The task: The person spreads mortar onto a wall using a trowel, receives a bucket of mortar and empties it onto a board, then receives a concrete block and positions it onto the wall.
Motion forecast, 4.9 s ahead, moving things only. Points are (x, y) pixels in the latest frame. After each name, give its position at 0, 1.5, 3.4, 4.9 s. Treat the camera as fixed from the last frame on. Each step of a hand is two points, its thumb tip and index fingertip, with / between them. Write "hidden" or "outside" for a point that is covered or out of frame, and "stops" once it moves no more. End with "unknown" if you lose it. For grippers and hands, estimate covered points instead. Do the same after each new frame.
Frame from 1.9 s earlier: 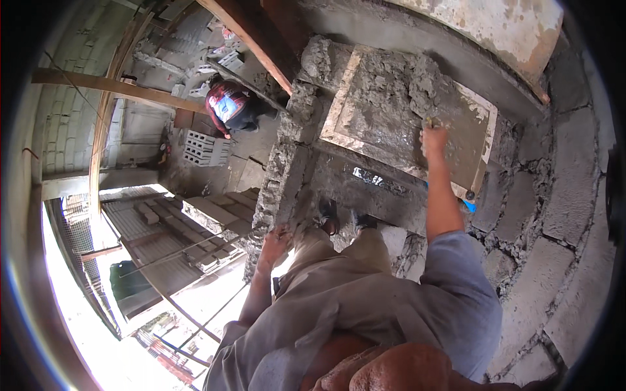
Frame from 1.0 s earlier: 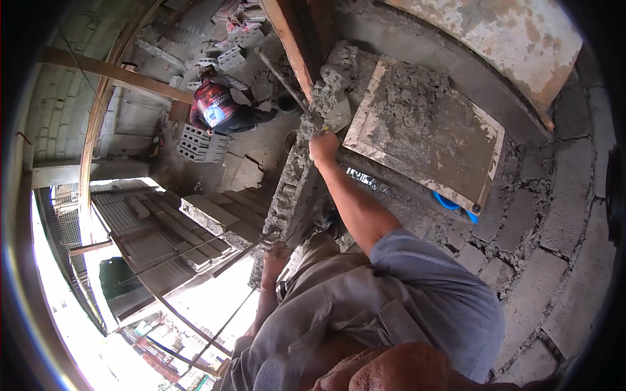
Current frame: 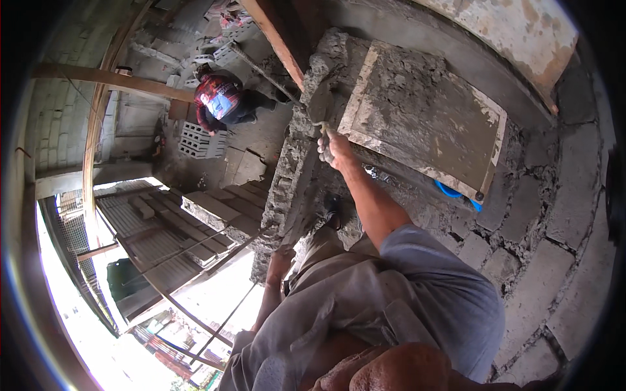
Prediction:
steel trowel with yellow handle: (322, 115) (348, 45) (336, 136) (414, 113)
left hand: (292, 250)/(291, 245) (287, 250)/(284, 245) (297, 237)/(297, 234) (294, 231)/(289, 224)
right hand: (326, 124)/(321, 131) (367, 57)/(366, 57) (315, 146)/(315, 147) (409, 113)/(410, 119)

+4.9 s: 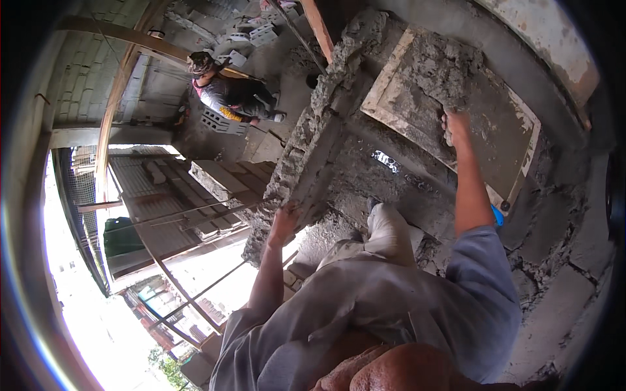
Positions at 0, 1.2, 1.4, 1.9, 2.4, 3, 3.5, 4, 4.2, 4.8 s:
steel trowel with yellow handle: (448, 103) (400, 118) (352, 132) (301, 148) (327, 149) (428, 137) (443, 80) (447, 99) (430, 114) (305, 142)
left hand: (299, 207)/(295, 200) (307, 261)/(306, 258) (303, 268)/(303, 265) (303, 295)/(301, 291) (302, 286)/(301, 284) (307, 271)/(307, 270) (307, 253)/(307, 253) (308, 260)/(310, 260) (318, 247)/(318, 246) (308, 237)/(308, 226)
right hand: (444, 102)/(444, 108) (396, 126)/(399, 131) (353, 136)/(358, 142) (302, 136)/(298, 146) (330, 153)/(328, 163) (435, 155)/(443, 155) (451, 96)/(455, 98) (461, 116)/(468, 117) (455, 133)/(460, 137) (335, 138)/(336, 131)

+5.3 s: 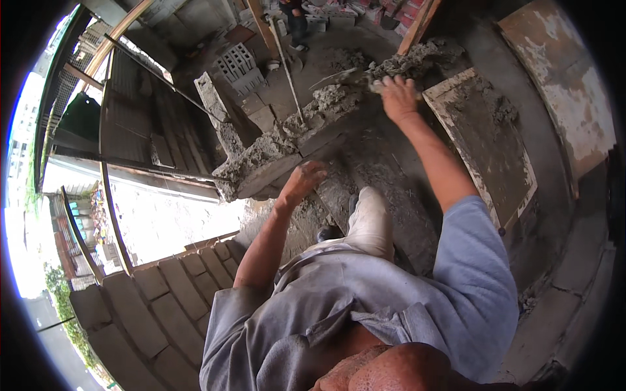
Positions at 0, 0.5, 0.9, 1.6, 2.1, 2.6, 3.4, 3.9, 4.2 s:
steel trowel with yellow handle: (350, 80) (329, 100) (387, 113) (351, 136) (490, 159) (496, 112) (499, 117) (411, 103) (351, 92)
left hand: (322, 175)/(324, 166) (338, 144)/(341, 141) (332, 148)/(326, 135) (334, 92)/(331, 82) (319, 196)/(321, 185) (312, 198)/(311, 189) (301, 206)/(300, 199) (357, 150)/(359, 143) (336, 114)/(340, 113)
right hand: (386, 88)/(380, 81) (349, 98)/(348, 97) (382, 123)/(381, 131) (359, 158)/(367, 158) (500, 175)/(501, 182) (503, 122)/(506, 127) (503, 126)/(507, 132) (439, 116)/(446, 117) (383, 97)/(383, 90)

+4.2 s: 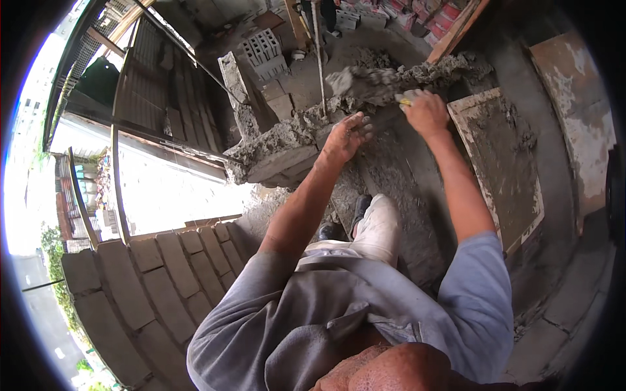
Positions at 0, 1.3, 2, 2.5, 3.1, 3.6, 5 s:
steel trowel with yellow handle: (377, 92) (383, 138) (310, 155) (450, 159) (515, 168) (516, 158) (410, 95)
left hand: (358, 112)/(362, 111) (356, 94)/(361, 94) (306, 97)/(302, 88) (320, 80)/(334, 90) (273, 93)/(276, 88) (261, 120)/(259, 115) (330, 134)/(330, 132)
right hand: (408, 101)/(408, 95) (385, 149)/(373, 162) (313, 177)/(315, 178) (446, 184)/(442, 189) (517, 174)/(514, 183) (524, 175)/(527, 183) (435, 104)/(443, 99)

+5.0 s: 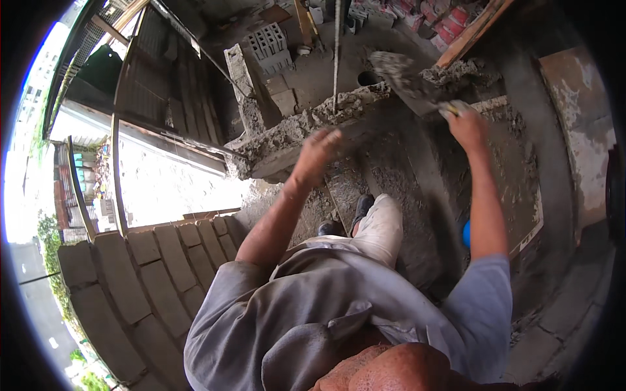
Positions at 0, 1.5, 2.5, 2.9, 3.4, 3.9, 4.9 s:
steel trowel with yellow handle: (423, 99) (350, 143) (418, 186) (442, 212) (453, 221) (505, 177) (517, 200)
left hand: (341, 133)/(340, 130) (307, 130)/(306, 113) (285, 135)/(285, 120) (332, 186)/(328, 172) (308, 220)/(314, 199) (300, 215)/(298, 198) (255, 250)/(261, 246)
right hand: (447, 109)/(454, 105) (342, 159)/(339, 172) (403, 206)/(398, 221) (428, 229)/(424, 236) (441, 239)/(437, 244) (492, 197)/(490, 198) (517, 213)/(513, 216)

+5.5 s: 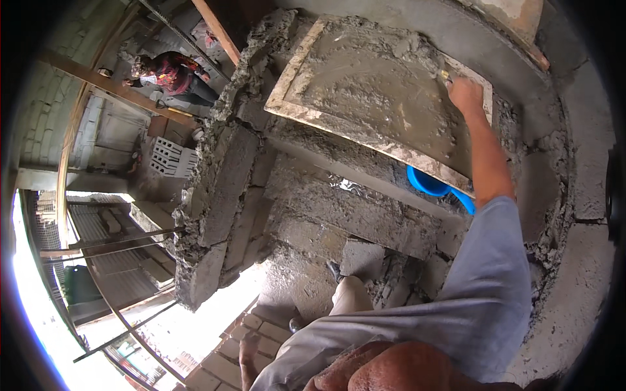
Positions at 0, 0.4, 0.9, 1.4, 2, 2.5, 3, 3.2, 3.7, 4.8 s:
steel trowel with yellow handle: (430, 65) (441, 66) (435, 83) (255, 223) (171, 281) (176, 272) (213, 245) (225, 230) (430, 187) (458, 171)
left hand: (256, 337)/(257, 330) (248, 344)/(247, 338) (259, 310)/(251, 302) (232, 280)/(238, 254) (181, 265)/(184, 257) (187, 265)/(189, 257) (182, 256)/(177, 246) (192, 264)/(186, 251) (246, 312)/(234, 304) (267, 346)/(266, 340)
right hand: (448, 79)/(456, 81) (459, 80)/(463, 77) (463, 97)/(473, 93) (307, 200)/(296, 185) (187, 241)/(185, 238) (227, 247)/(213, 239) (255, 222)/(249, 212) (271, 219)/(271, 205) (421, 188)/(426, 188) (361, 175)/(360, 168)

